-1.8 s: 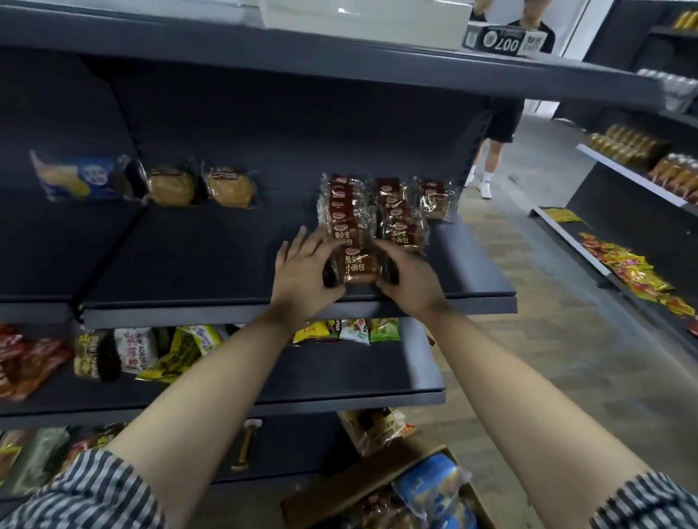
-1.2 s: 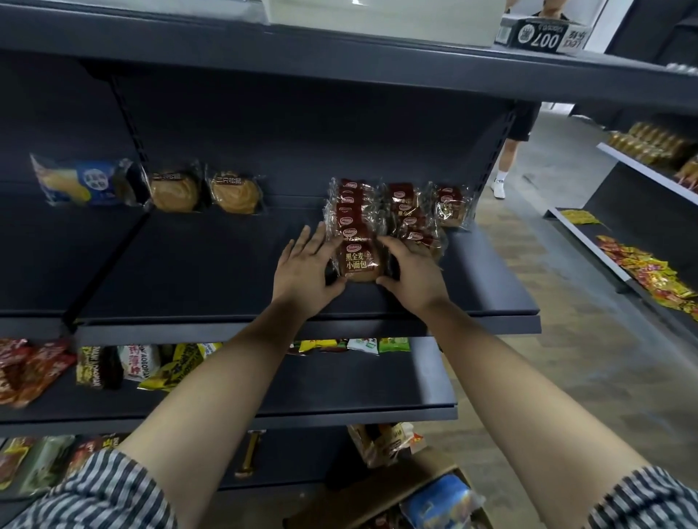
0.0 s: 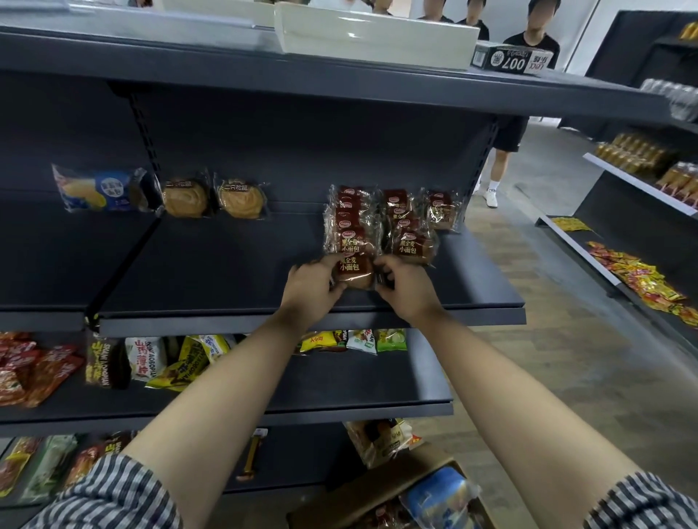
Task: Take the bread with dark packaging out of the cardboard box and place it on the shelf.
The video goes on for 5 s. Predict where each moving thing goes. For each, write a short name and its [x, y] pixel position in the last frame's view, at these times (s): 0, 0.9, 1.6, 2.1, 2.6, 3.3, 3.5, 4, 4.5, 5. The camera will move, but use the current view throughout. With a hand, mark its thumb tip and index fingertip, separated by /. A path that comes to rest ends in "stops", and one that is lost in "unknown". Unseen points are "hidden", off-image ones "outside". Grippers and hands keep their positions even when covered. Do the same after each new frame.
small bread in dark brown wrapper: [354, 269] [354, 254] stops
left hand: [343, 283]/[342, 252] [339, 269]/[335, 230] [356, 277]/[344, 239] [468, 317]/[466, 276] [504, 418]/[525, 376] outside/[445, 494] outside/[410, 512] outside outside outside
right hand: [377, 285]/[375, 262] [381, 270]/[380, 239] [393, 289]/[401, 253] [508, 339]/[530, 308] [539, 457]/[577, 442] outside outside outside outside outside

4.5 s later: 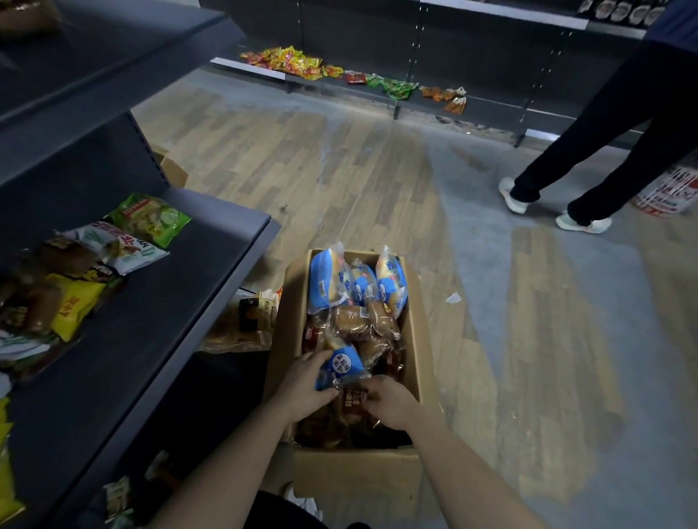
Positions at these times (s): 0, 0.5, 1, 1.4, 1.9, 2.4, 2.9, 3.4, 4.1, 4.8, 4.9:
small bread in dark brown wrapper: [352, 401] [364, 377] [373, 299] [365, 223] [363, 161] [340, 117] [234, 59] [69, 27] [14, 16] stops
left hand: [338, 389]/[333, 347] [333, 371]/[334, 332] [357, 306]/[352, 287] [345, 237]/[333, 240] [336, 199]/[316, 101] [318, 148]/[302, 81] [227, 91]/[177, 20] [68, 57]/outside outside outside outside
right hand: [362, 400]/[349, 385] [373, 361]/[361, 356] [396, 270]/[378, 257] [372, 280]/[387, 203] [368, 196]/[380, 139] [361, 147]/[355, 94] [269, 69]/[240, 21] [107, 24]/outside [83, 22]/outside [81, 20]/outside [77, 17]/outside

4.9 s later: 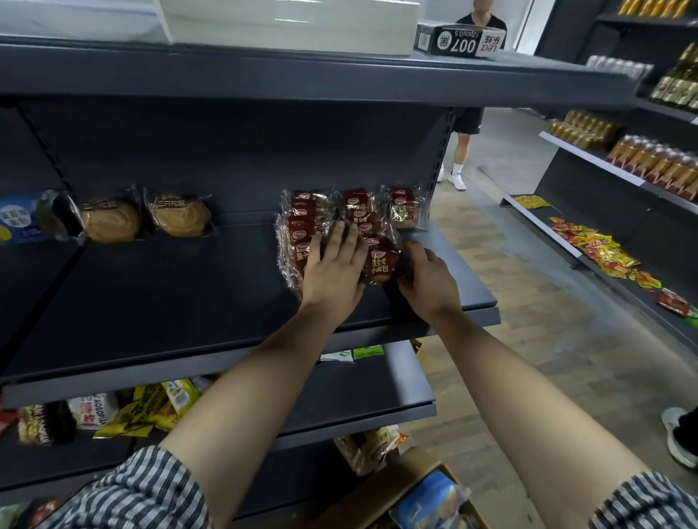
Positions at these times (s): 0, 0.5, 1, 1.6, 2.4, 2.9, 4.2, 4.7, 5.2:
small bread in dark brown wrapper: [300, 262] [300, 262] [316, 282] [314, 274] [318, 275] stops
left hand: [364, 278]/[363, 235] [360, 277]/[358, 231] [311, 309]/[285, 259] [300, 297]/[289, 256] [322, 310]/[306, 251] [416, 350]/[431, 280] outside outside outside
right hand: [402, 279]/[407, 243] [394, 286]/[405, 235] [346, 293]/[351, 262] [337, 290]/[345, 254] [347, 303]/[356, 266] [451, 342]/[474, 309] outside outside outside

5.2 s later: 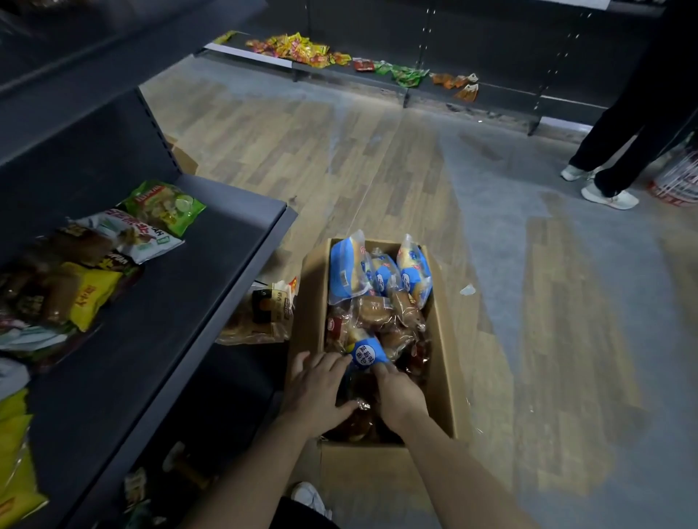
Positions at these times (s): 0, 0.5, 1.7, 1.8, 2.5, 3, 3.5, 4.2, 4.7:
small bread in dark brown wrapper: [362, 387] [382, 354] [430, 180] [444, 181] [507, 196] [483, 180] [354, 99] outside outside
left hand: [362, 394]/[352, 346] [365, 371]/[353, 318] [424, 218]/[402, 200] [440, 224]/[424, 194] [481, 246]/[470, 177] [463, 232]/[443, 175] [356, 135]/[337, 95] outside outside
right hand: [388, 397]/[374, 368] [406, 356]/[391, 343] [441, 172]/[450, 174] [443, 169]/[463, 163] [540, 216]/[533, 152] [518, 221]/[491, 140] [392, 130]/[371, 84] outside outside

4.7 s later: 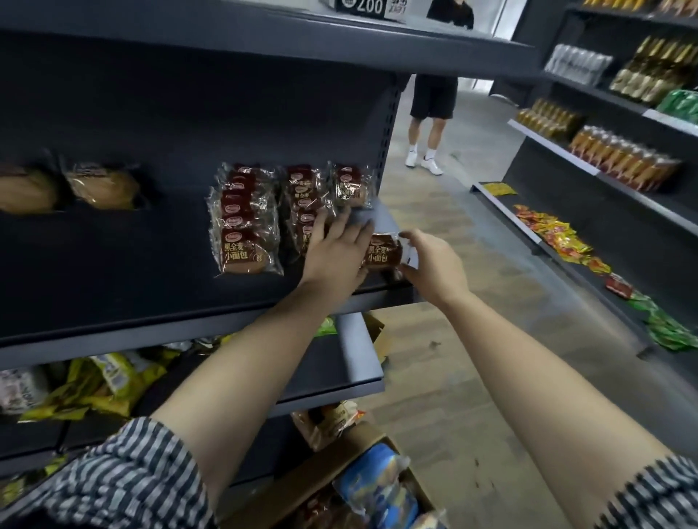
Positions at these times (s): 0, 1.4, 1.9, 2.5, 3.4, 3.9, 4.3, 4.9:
small bread in dark brown wrapper: [383, 252] [357, 198] stops
left hand: [366, 265]/[369, 219] [366, 211]/[344, 175] [363, 220]/[348, 178] [372, 314]/[372, 257] outside/[423, 511] outside/[365, 524] outside/[366, 525] outside/[366, 525]
right hand: [402, 267]/[402, 236] [380, 221]/[373, 188] [382, 230]/[385, 200] [409, 310]/[420, 274] outside outside outside outside

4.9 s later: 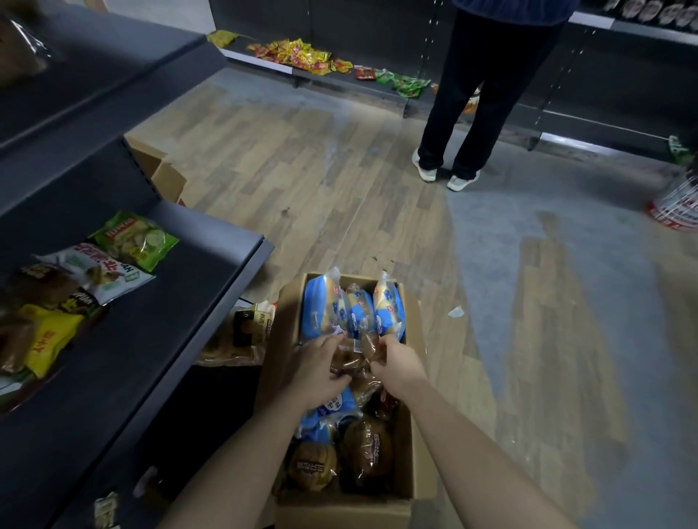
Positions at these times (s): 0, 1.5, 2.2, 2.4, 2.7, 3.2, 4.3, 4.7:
small bread in dark brown wrapper: [351, 357] [411, 279] [372, 267] [319, 221] [227, 143] [121, 26] outside outside
left hand: [351, 374]/[345, 331] [398, 291]/[383, 233] [362, 327]/[343, 242] [312, 274]/[284, 202] [236, 193]/[190, 119] [141, 68]/[61, 1] [53, 3]/outside outside
right hand: [373, 362]/[379, 345] [431, 316]/[433, 243] [406, 295]/[396, 238] [365, 242]/[345, 181] [276, 157]/[252, 110] [179, 29]/outside [89, 5]/outside [74, 1]/outside

